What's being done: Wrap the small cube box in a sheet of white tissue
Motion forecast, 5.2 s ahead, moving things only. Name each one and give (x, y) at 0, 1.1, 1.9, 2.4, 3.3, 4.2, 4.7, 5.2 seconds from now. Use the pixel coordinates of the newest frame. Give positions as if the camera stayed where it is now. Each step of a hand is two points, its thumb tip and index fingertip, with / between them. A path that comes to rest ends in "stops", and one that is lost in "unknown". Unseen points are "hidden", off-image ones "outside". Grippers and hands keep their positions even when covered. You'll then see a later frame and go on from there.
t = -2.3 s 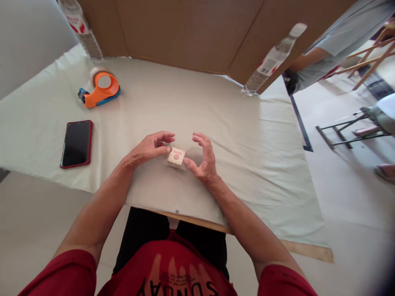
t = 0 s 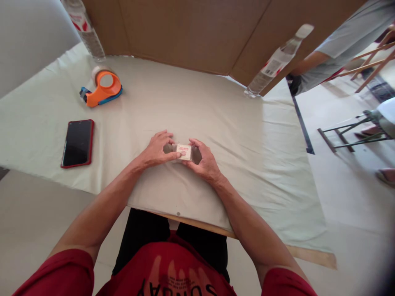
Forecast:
small cream cube box with red logo: (184, 153) (184, 160) (182, 166) (182, 166) (181, 164) (183, 155) stops
translucent white tissue sheet: (184, 155) (184, 156) (186, 154) (184, 154) (189, 146) (185, 143) (187, 145) (186, 152)
left hand: (181, 156)/(175, 148) (181, 166)/(187, 141) (178, 157)/(180, 150) (178, 155)/(182, 146) (171, 141)/(175, 127) (160, 135)/(159, 126) (173, 141)/(172, 127) (167, 157)/(179, 135)
right hand: (182, 161)/(187, 139) (192, 149)/(189, 152) (191, 123)/(193, 130) (192, 148)/(193, 151) (209, 133)/(206, 138) (212, 138)/(218, 126) (198, 159)/(192, 153) (185, 166)/(183, 147)

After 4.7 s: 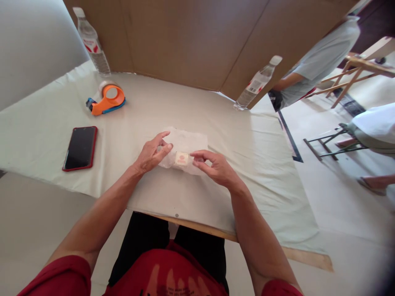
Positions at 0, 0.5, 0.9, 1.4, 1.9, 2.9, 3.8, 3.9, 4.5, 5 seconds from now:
small cream cube box with red logo: (181, 159) (181, 160) (224, 158) (234, 163) (234, 163) (234, 163) (183, 157) stops
translucent white tissue sheet: (185, 150) (184, 156) (183, 160) (184, 160) (182, 161) (186, 155) (182, 154) stops
left hand: (172, 146)/(171, 134) (166, 161)/(177, 141) (180, 178)/(182, 150) (181, 181)/(181, 152) (179, 174)/(179, 150) (181, 174)/(181, 157) (180, 174)/(182, 142) stops
right hand: (195, 162)/(189, 157) (183, 169)/(181, 152) (220, 162)/(223, 149) (197, 163)/(195, 151) (182, 160)/(183, 149) (204, 161)/(202, 150) (184, 165)/(181, 148) stops

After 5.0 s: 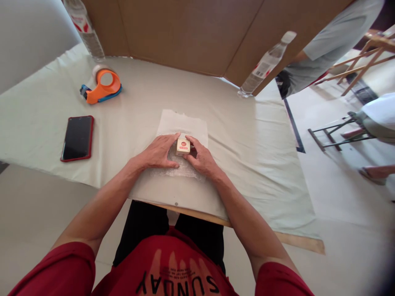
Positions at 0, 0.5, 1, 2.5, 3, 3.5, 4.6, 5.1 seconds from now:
translucent white tissue sheet: (182, 143) (182, 143) (182, 143) (188, 134) (186, 145) (186, 145) (180, 143) (176, 144)
left hand: (177, 165)/(181, 133) (178, 165)/(181, 134) (180, 156)/(181, 137) (181, 143)/(175, 147) (181, 144)/(176, 146) (183, 145)/(177, 146) (171, 145)/(172, 141) (161, 143)/(153, 133)
right hand: (185, 155)/(183, 136) (188, 155)/(188, 134) (189, 172)/(188, 172) (186, 144)/(187, 146) (193, 141)/(193, 144) (193, 143)/(193, 146) (179, 153)/(179, 150) (178, 154)/(177, 150)

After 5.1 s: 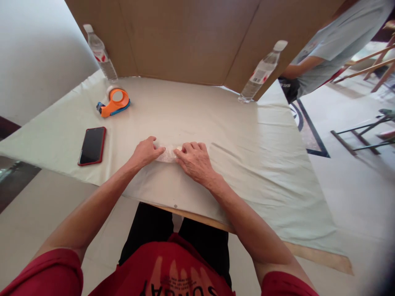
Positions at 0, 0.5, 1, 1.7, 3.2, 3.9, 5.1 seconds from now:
small cream cube box with red logo: (178, 152) (176, 153) (176, 154) (178, 154) (185, 155) (191, 161) (187, 157)
translucent white tissue sheet: (176, 149) (174, 147) (180, 143) (188, 140) (193, 147) (192, 144) (187, 143)
left hand: (163, 149)/(156, 139) (167, 151)/(160, 153) (169, 153)/(165, 152) (175, 147)/(172, 147) (181, 151)/(185, 151) (187, 156)/(189, 157) (189, 155)/(186, 151)
right hand: (177, 158)/(177, 155) (177, 158)/(177, 154) (177, 158)/(177, 155) (177, 160)/(177, 153) (198, 155)/(211, 145) (199, 155)/(206, 139) (188, 166)/(189, 145)

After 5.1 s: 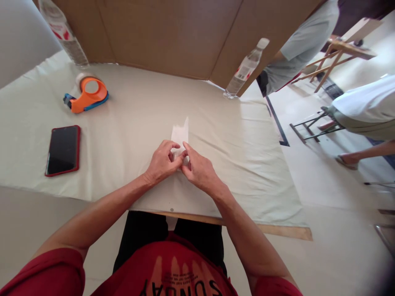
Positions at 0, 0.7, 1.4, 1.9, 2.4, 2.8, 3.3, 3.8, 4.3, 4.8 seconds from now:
small cream cube box with red logo: (180, 156) hidden hidden hidden hidden (181, 156) (182, 161) (176, 164) (174, 160) (172, 159)
translucent white tissue sheet: (180, 141) (182, 144) (182, 147) (182, 144) (182, 149) (183, 161) (183, 165) (175, 159) (174, 156) (172, 157)
left hand: (183, 154)/(179, 150) (180, 158)/(186, 148) (181, 157)/(186, 155) (181, 157)/(185, 152) (179, 156)/(172, 149) (182, 160)/(178, 157) (177, 169)/(182, 159) (177, 154)/(167, 159) (175, 154)/(169, 155) (173, 154)/(172, 143)
right hand: (182, 165)/(181, 143) (188, 148)/(181, 144) (182, 136)/(187, 138) (181, 131)/(181, 130) (184, 142)/(186, 143) (190, 162)/(182, 163) (189, 170)/(182, 165) (174, 149)/(178, 153) (175, 158)/(176, 139) (173, 154)/(176, 140)

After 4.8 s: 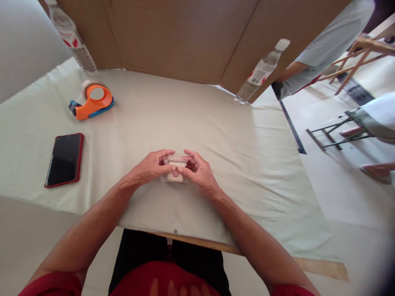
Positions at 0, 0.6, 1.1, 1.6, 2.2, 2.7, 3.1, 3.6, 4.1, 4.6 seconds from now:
left hand: (177, 168)/(176, 154) (179, 171)/(182, 156) (180, 169)/(179, 165) (179, 168)/(179, 170) (176, 168)/(178, 167) (175, 167)/(177, 165) (169, 164)/(174, 153) (173, 166)/(176, 158) (165, 153)/(166, 151) (164, 160)/(167, 158)
right hand: (177, 168)/(181, 151) (178, 156)/(177, 160) (179, 160)/(180, 165) (179, 170)/(178, 167) (177, 170)/(180, 161) (178, 167)/(180, 158) (182, 165)/(181, 156) (181, 164)/(181, 160) (190, 156)/(189, 155) (186, 161)/(184, 161)

